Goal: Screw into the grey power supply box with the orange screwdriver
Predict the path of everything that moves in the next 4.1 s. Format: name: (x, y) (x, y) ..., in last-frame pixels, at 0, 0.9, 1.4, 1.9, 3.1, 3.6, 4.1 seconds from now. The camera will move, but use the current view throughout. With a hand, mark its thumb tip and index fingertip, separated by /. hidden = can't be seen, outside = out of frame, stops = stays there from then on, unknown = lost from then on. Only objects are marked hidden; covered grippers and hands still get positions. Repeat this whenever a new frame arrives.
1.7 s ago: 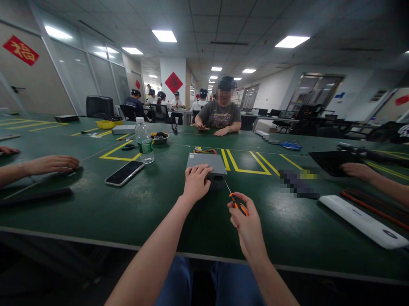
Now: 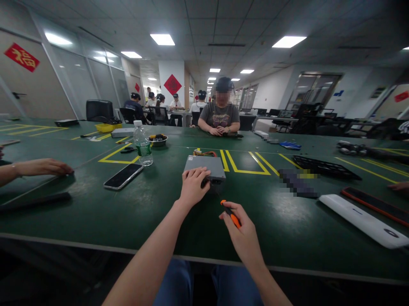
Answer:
orange and black screwdriver: (228, 209) (216, 203) (221, 208) (217, 205) (225, 204) (223, 200) hidden
left hand: (208, 182)/(211, 174) (207, 183)/(211, 174) (210, 186)/(212, 176) (211, 185)/(213, 183) (208, 182)/(211, 174) stops
right hand: (226, 213)/(225, 206) (216, 215)/(209, 204) (231, 204)/(226, 209) (221, 201)/(220, 203) (223, 208)/(226, 205) (224, 211)/(220, 206) unknown

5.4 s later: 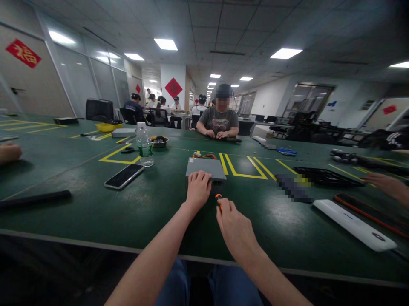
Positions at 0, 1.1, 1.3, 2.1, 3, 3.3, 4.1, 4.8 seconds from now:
orange and black screwdriver: (219, 201) (218, 205) (223, 207) (234, 211) (235, 208) (230, 203) stops
right hand: (222, 209)/(219, 204) (223, 205)/(221, 204) (228, 208)/(226, 207) (234, 219)/(234, 207) (237, 215)/(236, 208) (234, 216)/(225, 208) (231, 209)/(231, 204) (241, 218)/(230, 207)

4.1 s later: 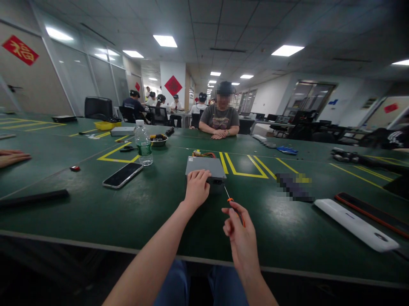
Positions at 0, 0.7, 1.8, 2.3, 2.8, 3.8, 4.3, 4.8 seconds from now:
right hand: (231, 209)/(231, 204) (241, 218)/(230, 207) (236, 211)/(233, 206) (239, 209)/(238, 205) (239, 215)/(239, 208) (232, 209)/(235, 201) (236, 209)/(236, 200) (236, 213)/(234, 206)

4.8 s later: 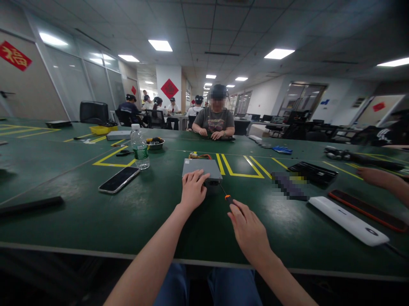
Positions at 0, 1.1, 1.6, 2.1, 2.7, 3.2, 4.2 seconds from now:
orange and black screwdriver: (229, 201) (230, 203) (230, 207) (219, 204) (218, 200) stops
right hand: (232, 213)/(229, 206) (230, 214)/(230, 205) (231, 220)/(229, 211) (222, 216)/(219, 208) (220, 210)/(219, 202) (216, 215)/(211, 204) (218, 215)/(215, 205)

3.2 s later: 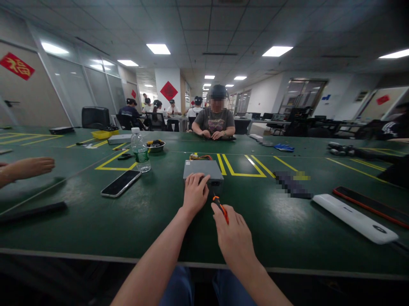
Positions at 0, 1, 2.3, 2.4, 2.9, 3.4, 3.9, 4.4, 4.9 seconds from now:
right hand: (218, 217)/(213, 206) (220, 217)/(216, 206) (226, 216)/(225, 207) (223, 217)/(223, 208) (222, 219)/(214, 216) (219, 210)/(218, 206) (226, 216)/(216, 212) (225, 206)/(219, 206) (224, 216)/(218, 207)

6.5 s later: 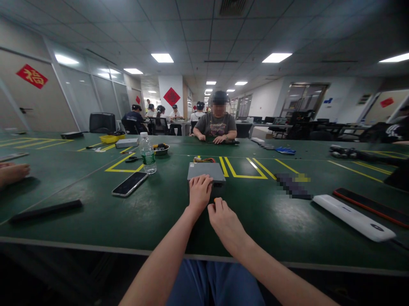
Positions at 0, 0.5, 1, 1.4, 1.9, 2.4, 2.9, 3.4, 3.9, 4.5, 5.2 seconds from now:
orange and black screwdriver: (214, 206) (226, 202) (225, 204) (218, 204) (227, 203) (220, 203) (222, 207) (237, 210) (236, 210) (235, 210) (232, 200)
right hand: (218, 210)/(210, 211) (227, 199)/(224, 200) (225, 209)/(223, 204) (222, 213)/(213, 210) (229, 207)/(227, 200) (222, 214)/(215, 210) (224, 206)/(221, 206) (237, 216)/(232, 214) (237, 216)/(231, 213) (237, 216)/(231, 210) (232, 205)/(231, 202)

